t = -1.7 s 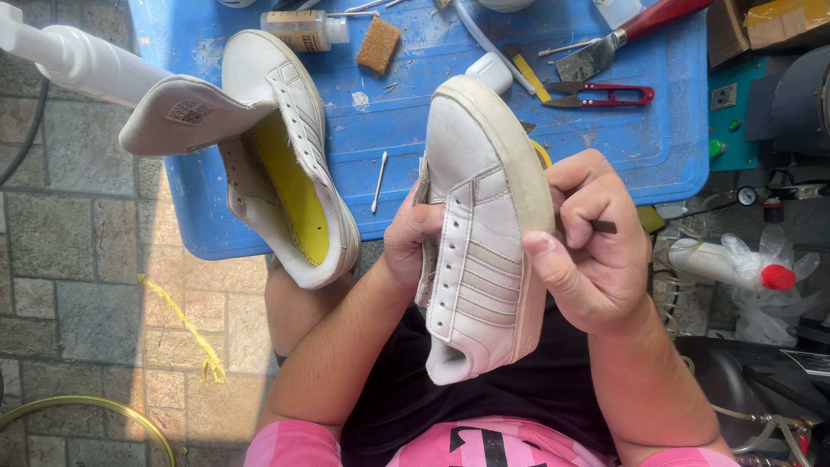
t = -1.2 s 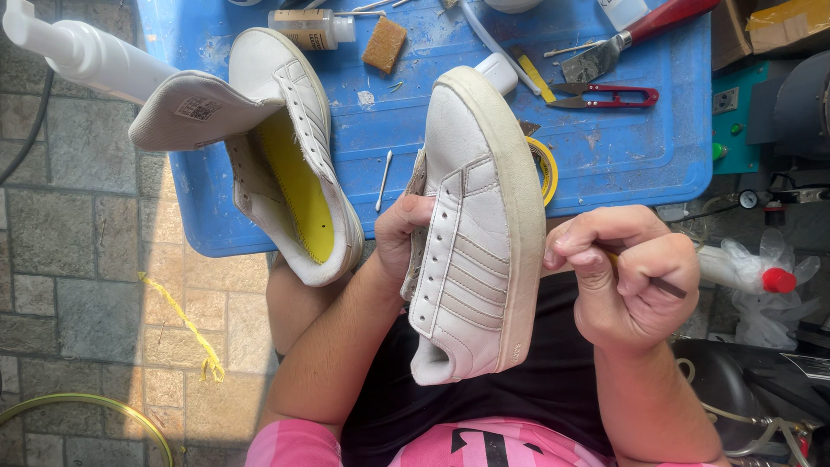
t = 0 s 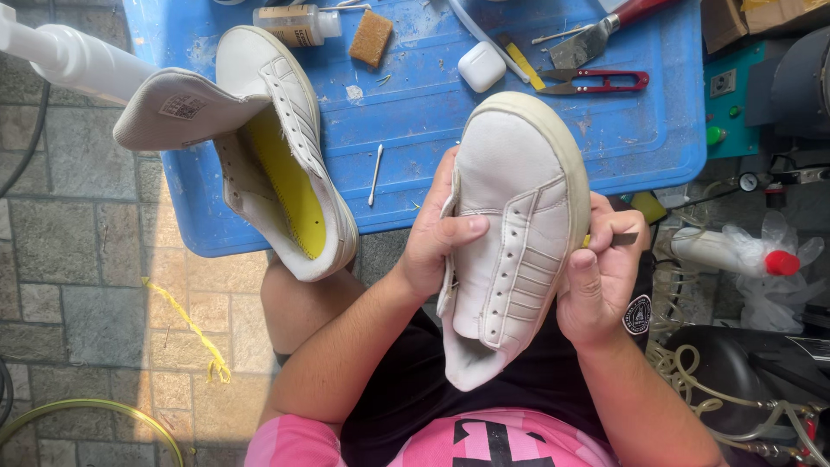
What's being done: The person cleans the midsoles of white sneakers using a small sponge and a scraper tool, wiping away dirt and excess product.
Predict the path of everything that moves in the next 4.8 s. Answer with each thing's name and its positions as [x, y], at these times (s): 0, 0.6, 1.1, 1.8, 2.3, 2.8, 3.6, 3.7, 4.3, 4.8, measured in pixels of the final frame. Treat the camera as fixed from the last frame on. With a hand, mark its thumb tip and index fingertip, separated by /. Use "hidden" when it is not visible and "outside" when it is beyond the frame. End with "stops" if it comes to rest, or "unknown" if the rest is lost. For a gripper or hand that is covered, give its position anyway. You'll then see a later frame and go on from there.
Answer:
white sneaker with beige stripes: [515, 236] [488, 231] [504, 244] [486, 272] [434, 358] [386, 405] [399, 406] [399, 401] stops
thin scraper blade with yellow taped handle: [610, 240] [583, 235] [595, 229] [538, 249] [530, 190] [524, 145] stops
small tan sponge block: [371, 39] [371, 39] [371, 39] [371, 39] [371, 39] [349, 120] [406, 357] [411, 362] [426, 388] [429, 390]
left hand: [476, 225]/[490, 150] [505, 236]/[441, 128] [506, 242]/[436, 161] [497, 265]/[453, 167] [453, 315]/[434, 229] [392, 366]/[392, 287] [409, 357]/[395, 288] [412, 356]/[398, 288] [418, 352]/[406, 288] [420, 349]/[409, 287]
right hand: [582, 253]/[595, 243] [521, 242]/[570, 236] [594, 237]/[616, 208] [537, 251]/[545, 233] [497, 127]/[498, 117] [371, 143]/[376, 122] [427, 355]/[410, 339] [429, 362]/[413, 345] [439, 384]/[426, 368] [442, 386]/[428, 370]

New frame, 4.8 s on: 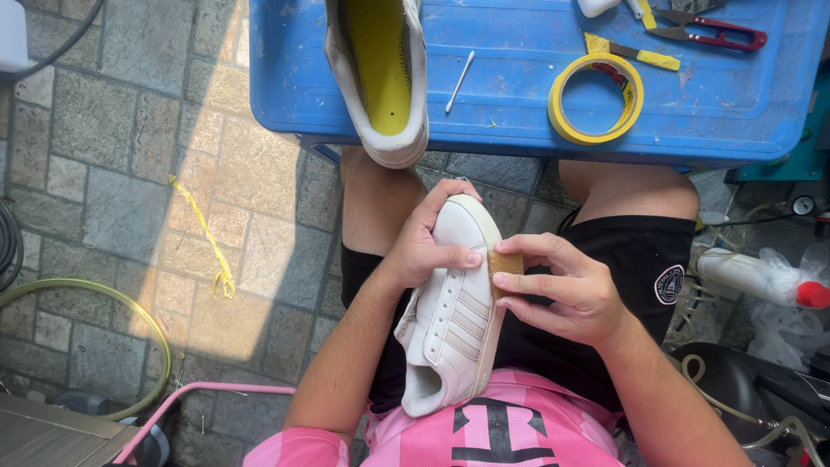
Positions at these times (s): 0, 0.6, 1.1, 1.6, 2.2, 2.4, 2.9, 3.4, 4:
small tan sponge block: [506, 274] [545, 221] [545, 220] [504, 250] [503, 261] [494, 223] [497, 228] [525, 242] [563, 222]
left hand: [481, 259]/[479, 199] [458, 256]/[458, 190] [461, 256]/[459, 190] [468, 249]/[464, 189] [472, 243]/[468, 193] [473, 244]/[471, 194] [474, 243]/[472, 197] [468, 233]/[465, 189] [464, 233]/[462, 187]
right hand: [502, 293]/[497, 268] [584, 202]/[549, 190] [567, 232]/[572, 199] [510, 264]/[504, 218] [497, 266]/[499, 232] [491, 243]/[497, 209] [492, 245]/[497, 215] [537, 251]/[533, 219] [577, 226]/[551, 192]

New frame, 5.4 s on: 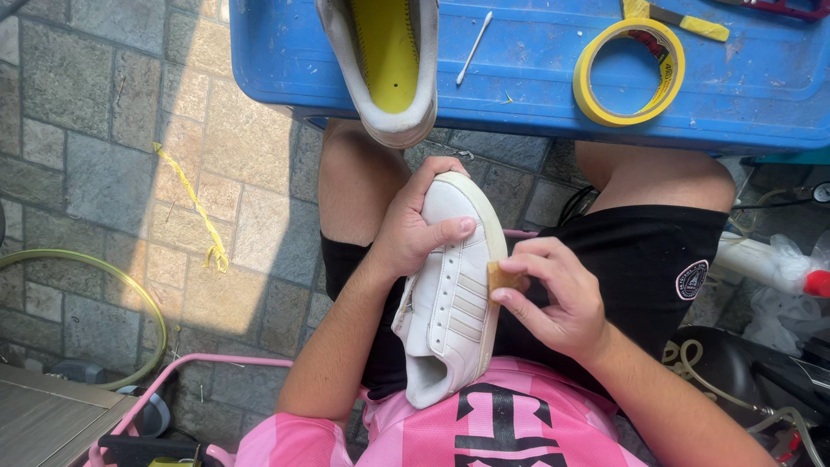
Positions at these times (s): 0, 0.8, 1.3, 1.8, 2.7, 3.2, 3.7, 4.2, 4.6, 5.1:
small tan sponge block: [507, 278] [500, 234] [503, 245] [503, 255] [507, 256] [516, 249] [515, 264] [520, 309] [515, 247] [504, 260]
left hand: [473, 225]/[464, 177] [473, 224]/[464, 175] [472, 220]/[464, 172] [472, 211]/[469, 172] [475, 206]/[471, 172] [477, 207]/[472, 171] [481, 208]/[474, 171] [472, 208]/[470, 172] [469, 210]/[469, 172] [459, 202]/[470, 167]
right hand: [496, 288]/[506, 255] [492, 255]/[499, 223] [495, 264]/[502, 235] [497, 268]/[504, 242] [504, 263]/[508, 240] [510, 253]/[515, 229] [505, 258]/[510, 237] [516, 305]/[516, 289] [514, 265]/[518, 236] [497, 283]/[499, 258]

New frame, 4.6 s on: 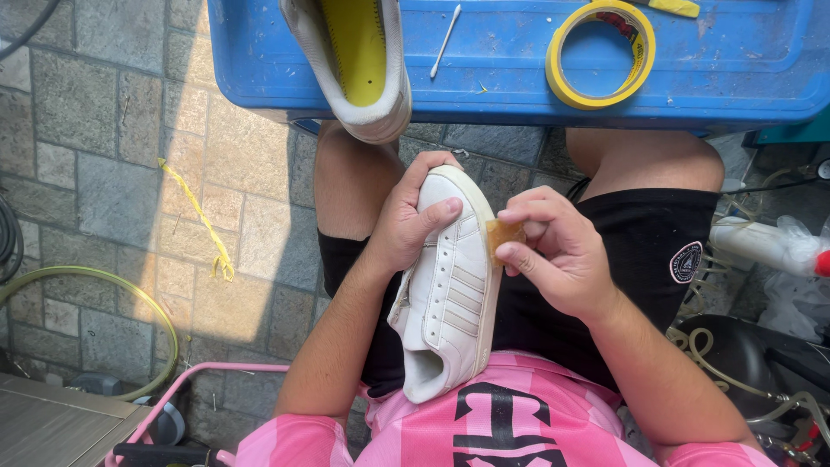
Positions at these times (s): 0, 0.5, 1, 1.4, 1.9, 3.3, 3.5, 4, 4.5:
white sneaker with beige stripes: [450, 284] [448, 283] [464, 284] [464, 279] [499, 274] [513, 276] stops
small tan sponge block: [504, 239] [494, 251] [520, 213] [520, 203] [523, 198] [516, 210] [527, 189] stops
left hand: [458, 205]/[458, 168] [447, 198]/[459, 163] [452, 210]/[460, 162] [439, 215]/[469, 157] [470, 219]/[481, 170] [475, 200]/[508, 161] stops
right hand: [506, 257]/[506, 228] [489, 275]/[489, 250] [515, 242]/[521, 204] [516, 228]/[524, 189] [517, 218]/[525, 183] [500, 230]/[513, 196] [505, 219]/[521, 186] [508, 212]/[526, 178] [510, 215]/[528, 180]

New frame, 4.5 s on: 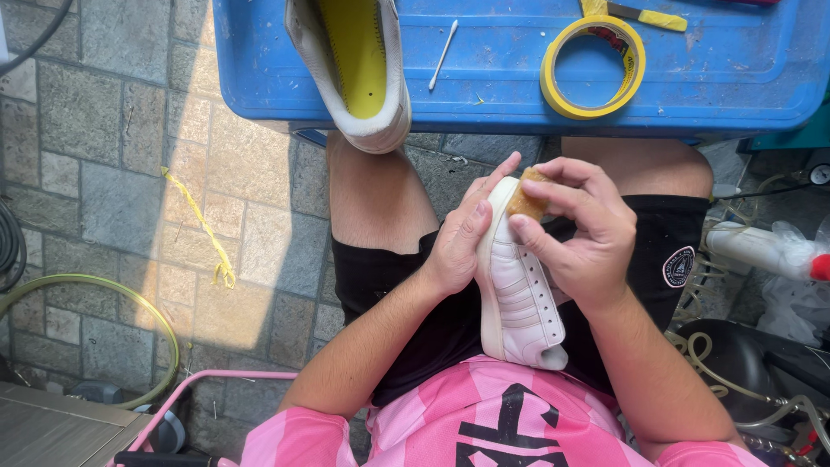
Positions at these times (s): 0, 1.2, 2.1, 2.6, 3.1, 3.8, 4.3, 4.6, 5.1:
white sneaker with beige stripes: [515, 278] [511, 278] [479, 292] [479, 292] [482, 290] [487, 288] stops
small tan sponge block: [527, 197] [500, 272] [519, 251] [508, 274] [539, 233] [523, 238] [520, 243] stops
left hand: [479, 203]/[509, 163] [482, 199]/[501, 162] [492, 214]/[501, 165] stops
right hand: [512, 219]/[528, 185] [506, 289]/[498, 267] [506, 279]/[507, 249] [502, 286]/[506, 257] [510, 262]/[523, 232] [504, 263]/[517, 235] [503, 268]/[515, 240] stops

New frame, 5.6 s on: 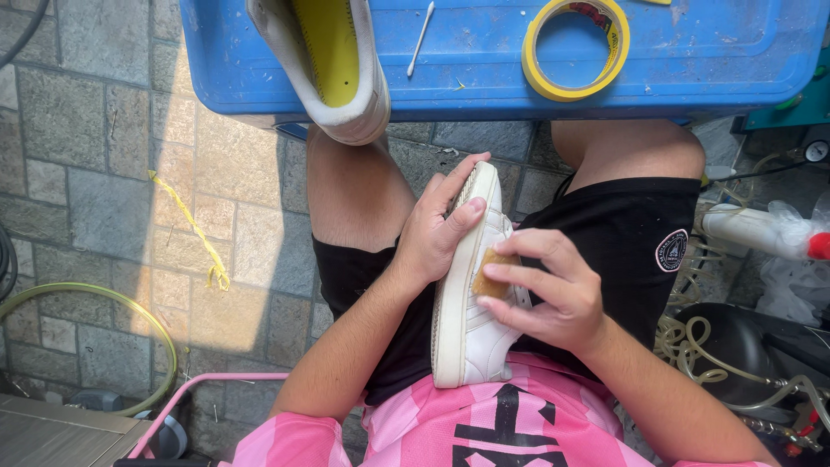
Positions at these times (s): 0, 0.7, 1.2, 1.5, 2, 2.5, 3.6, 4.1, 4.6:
small tan sponge block: [495, 275] [493, 260] [479, 301] [500, 255] [494, 265] [507, 225] [519, 218] [527, 186] [505, 246]
right hand: [488, 288]/[496, 258] [479, 288]/[488, 260] [478, 302]/[482, 278] [490, 277]/[497, 249] [489, 275]/[499, 245] [495, 252]/[508, 223] [501, 238]/[514, 211] [508, 221]/[525, 193] [499, 245]/[509, 216]

